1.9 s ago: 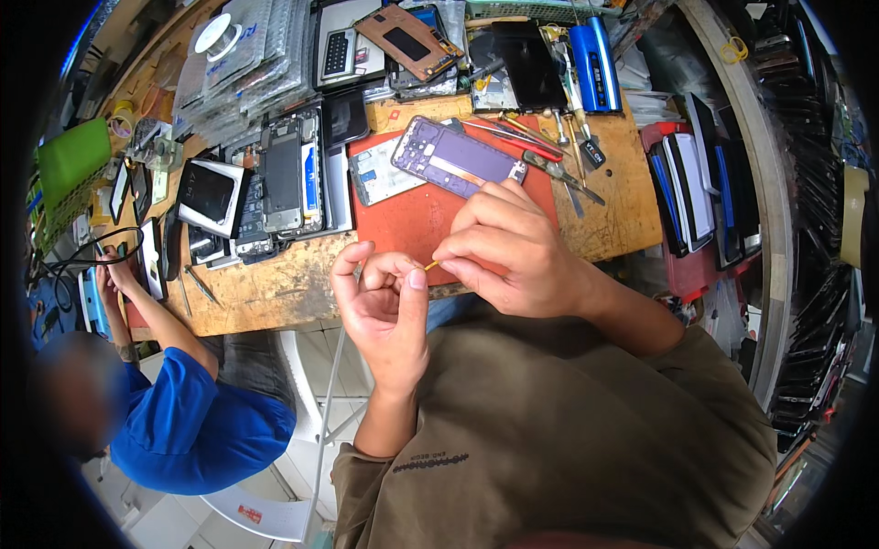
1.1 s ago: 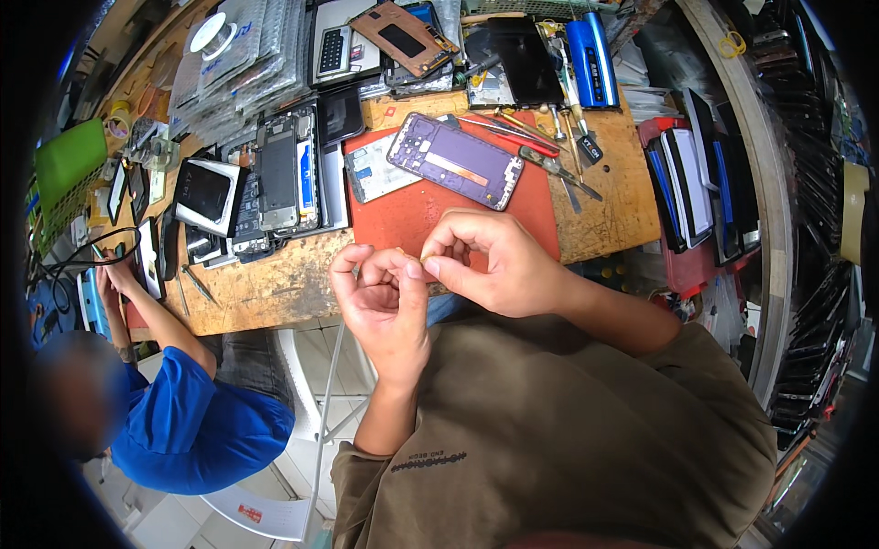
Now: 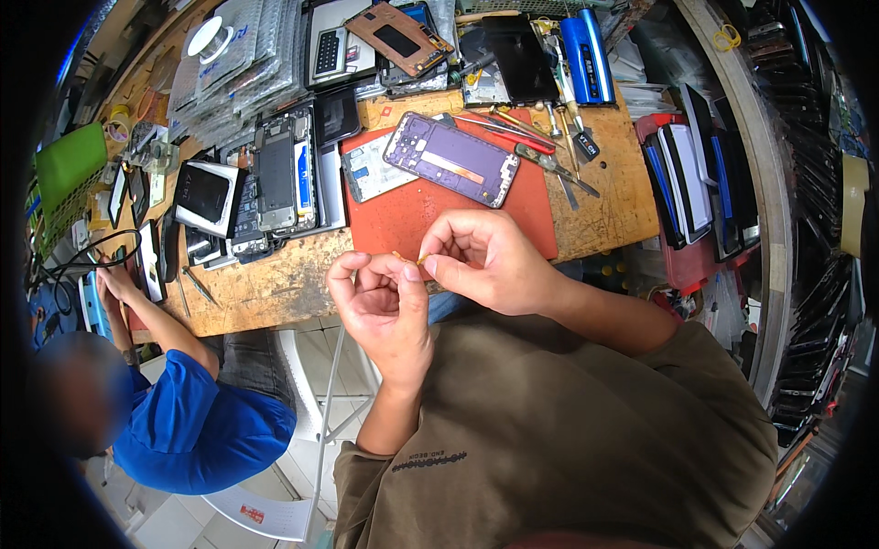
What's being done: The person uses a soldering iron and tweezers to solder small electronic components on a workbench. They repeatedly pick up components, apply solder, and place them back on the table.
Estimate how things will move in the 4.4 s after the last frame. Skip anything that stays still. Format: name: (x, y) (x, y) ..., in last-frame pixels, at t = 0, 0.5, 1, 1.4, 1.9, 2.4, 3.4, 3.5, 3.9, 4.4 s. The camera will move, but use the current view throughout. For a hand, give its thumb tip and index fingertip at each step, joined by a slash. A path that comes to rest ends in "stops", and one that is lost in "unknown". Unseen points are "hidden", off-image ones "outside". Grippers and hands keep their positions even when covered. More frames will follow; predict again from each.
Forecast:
thin yellow flex cable strip: (408, 259) (409, 257) (422, 275) (437, 304) (445, 301) (424, 273) (382, 245) stops
left hand: (415, 267)/(362, 251) (416, 263)/(370, 242) (418, 277)/(371, 253) (438, 298)/(405, 263) (439, 282)/(418, 253) (413, 266)/(398, 244) (390, 257)/(385, 261) (380, 264)/(379, 278) (290, 278)/(305, 301) unknown
right hand: (424, 267)/(424, 267) (423, 261)/(423, 263) (429, 272)/(435, 277) (454, 302)/(454, 300) (461, 293)/(456, 290) (449, 276)/(447, 272) (461, 247)/(463, 242) (462, 249)/(465, 244) (468, 255)/(468, 250) (481, 246)/(493, 245)

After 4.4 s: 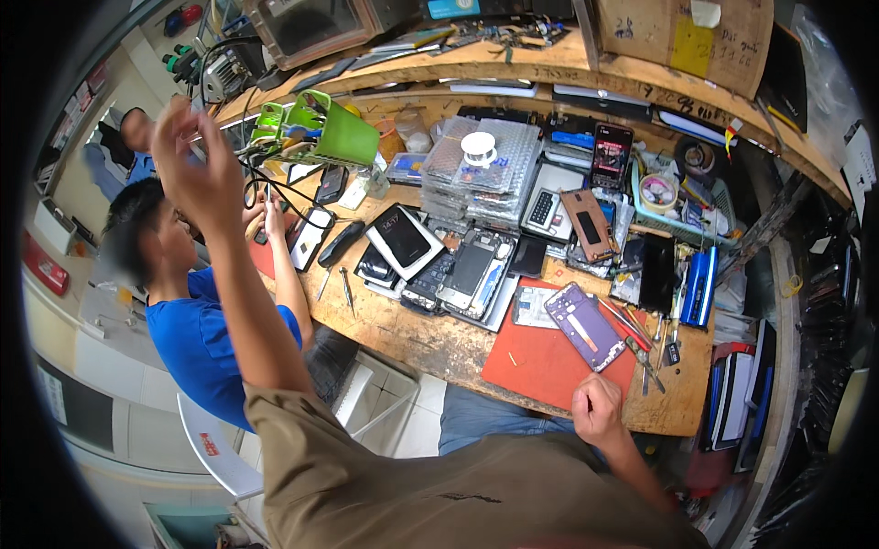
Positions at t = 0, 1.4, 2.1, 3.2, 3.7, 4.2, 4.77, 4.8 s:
black corded soldering iron: hidden (601, 384) (596, 394) (606, 370) (535, 343) (472, 342) (473, 349) (472, 349)
left hand: (203, 121)/(185, 109) (566, 452)/(579, 436) (503, 396)/(489, 400) (469, 389)/(460, 386) (406, 222)/(392, 222) (432, 348)/(438, 333) (439, 343)/(443, 329) (440, 342)/(444, 329)
right hand: (570, 392)/(579, 395) (582, 378)/(599, 360) (581, 398)/(586, 387) (593, 384)/(595, 358) (522, 351)/(527, 331) (455, 371)/(472, 331) (503, 335)/(510, 333) (503, 334)/(511, 332)

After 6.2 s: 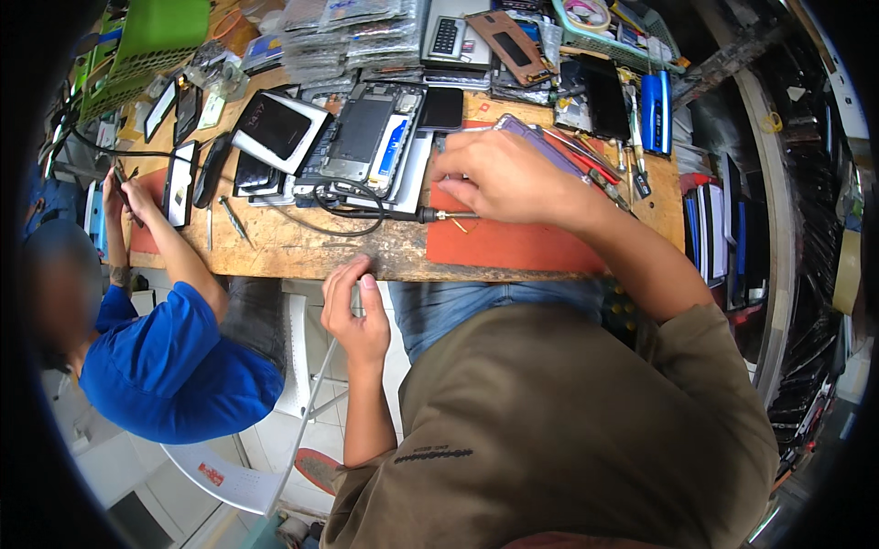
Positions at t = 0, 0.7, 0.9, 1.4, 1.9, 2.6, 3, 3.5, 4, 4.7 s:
left hand: (368, 274)/(366, 259) (312, 212)/(303, 205) (324, 227)/(321, 224) (449, 256)/(451, 247) (135, 55)/(127, 54) unknown
right hand: (449, 189)/(449, 182) (431, 192)/(428, 181) (505, 147)/(504, 132) (544, 245)/(544, 238) (540, 259)/(540, 252) (538, 250)/(539, 245) (538, 248)/(539, 244) (538, 248)/(540, 243) (538, 248)/(539, 243) (522, 147)/(506, 157)

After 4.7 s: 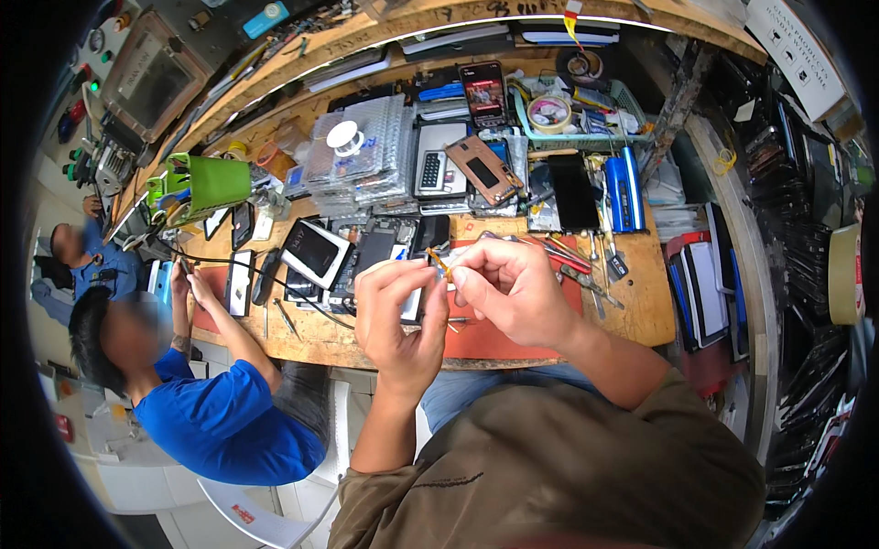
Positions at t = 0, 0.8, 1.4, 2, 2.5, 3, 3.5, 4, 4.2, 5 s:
orange flex cable with dark connector: (441, 264) (451, 277) (453, 284) (453, 302) (459, 286) (472, 287) (486, 288) (488, 306) (489, 305) (477, 306)
left hand: (435, 284)/(427, 275) (450, 296)/(440, 280) (457, 298)/(449, 292) (448, 298)/(438, 299) (428, 313)/(416, 308) (425, 303)/(419, 298) (461, 304)/(456, 300) (474, 317)/(435, 271) (476, 319)/(437, 276) (475, 318)/(454, 302)
right hand: (453, 275)/(448, 282) (461, 291)/(463, 296) (463, 296)/(463, 301) (460, 306)/(466, 308) (466, 299)/(468, 297) (541, 279)/(545, 282) (486, 296)/(483, 305) (493, 309)/(495, 311) (493, 307)/(496, 307) (489, 319)/(486, 304)

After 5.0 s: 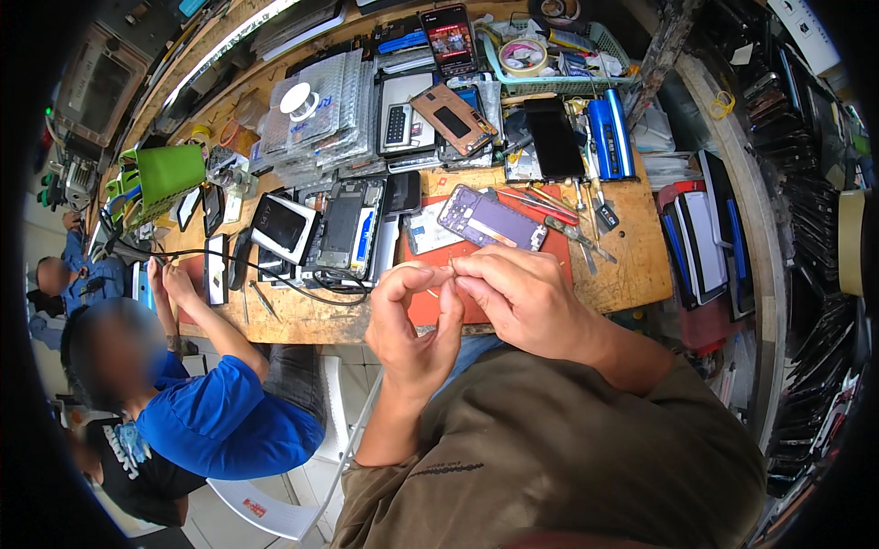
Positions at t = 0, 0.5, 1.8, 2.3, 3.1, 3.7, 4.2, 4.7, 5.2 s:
left hand: (451, 283)/(425, 268) (457, 287)/(426, 270) (431, 283)/(389, 232) (431, 281)/(392, 232) (451, 271)/(412, 229) outside (216, 21)/(217, 13) (212, 10)/(213, 0) (229, 10)/outside
right hand: (466, 283)/(461, 267) (464, 285)/(464, 278) (465, 290)/(461, 296) (465, 290)/(459, 295) (468, 275)/(457, 275) (537, 278)/(529, 272) (537, 285)/(533, 279) stops

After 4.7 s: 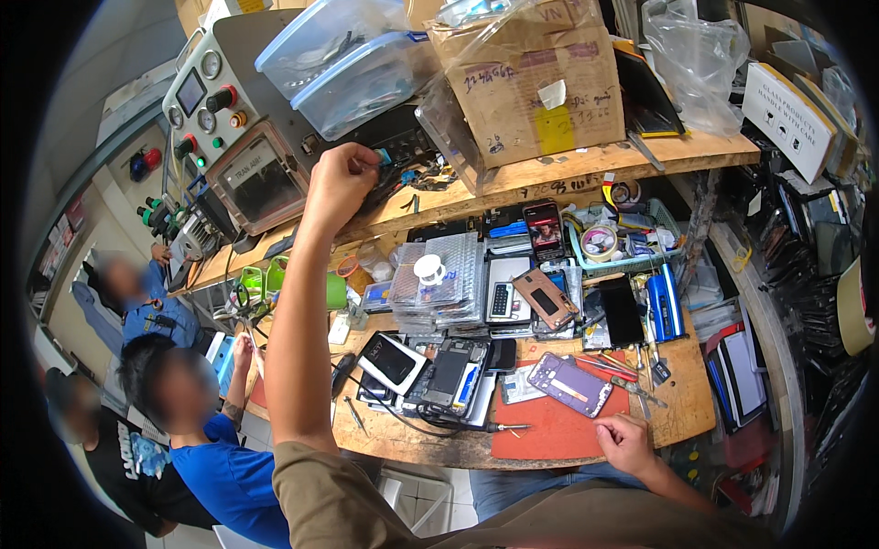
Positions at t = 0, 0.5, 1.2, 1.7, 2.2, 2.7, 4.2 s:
yellow angled flex cable: hidden hidden hidden (396, 190) (545, 378) (552, 388) (552, 388)
left hand: (371, 171)/(370, 161) (385, 177)/(383, 165) (373, 167)/(376, 150) (383, 186)/(377, 168) (534, 379)/(531, 325) (534, 374)/(535, 336) (538, 395)/(537, 387)
right hand: (599, 429)/(597, 424) (599, 430)/(597, 425) (597, 431)/(596, 427) (593, 425)/(592, 421) (559, 381)/(560, 368) (574, 390)/(574, 380) (564, 393)/(570, 383)

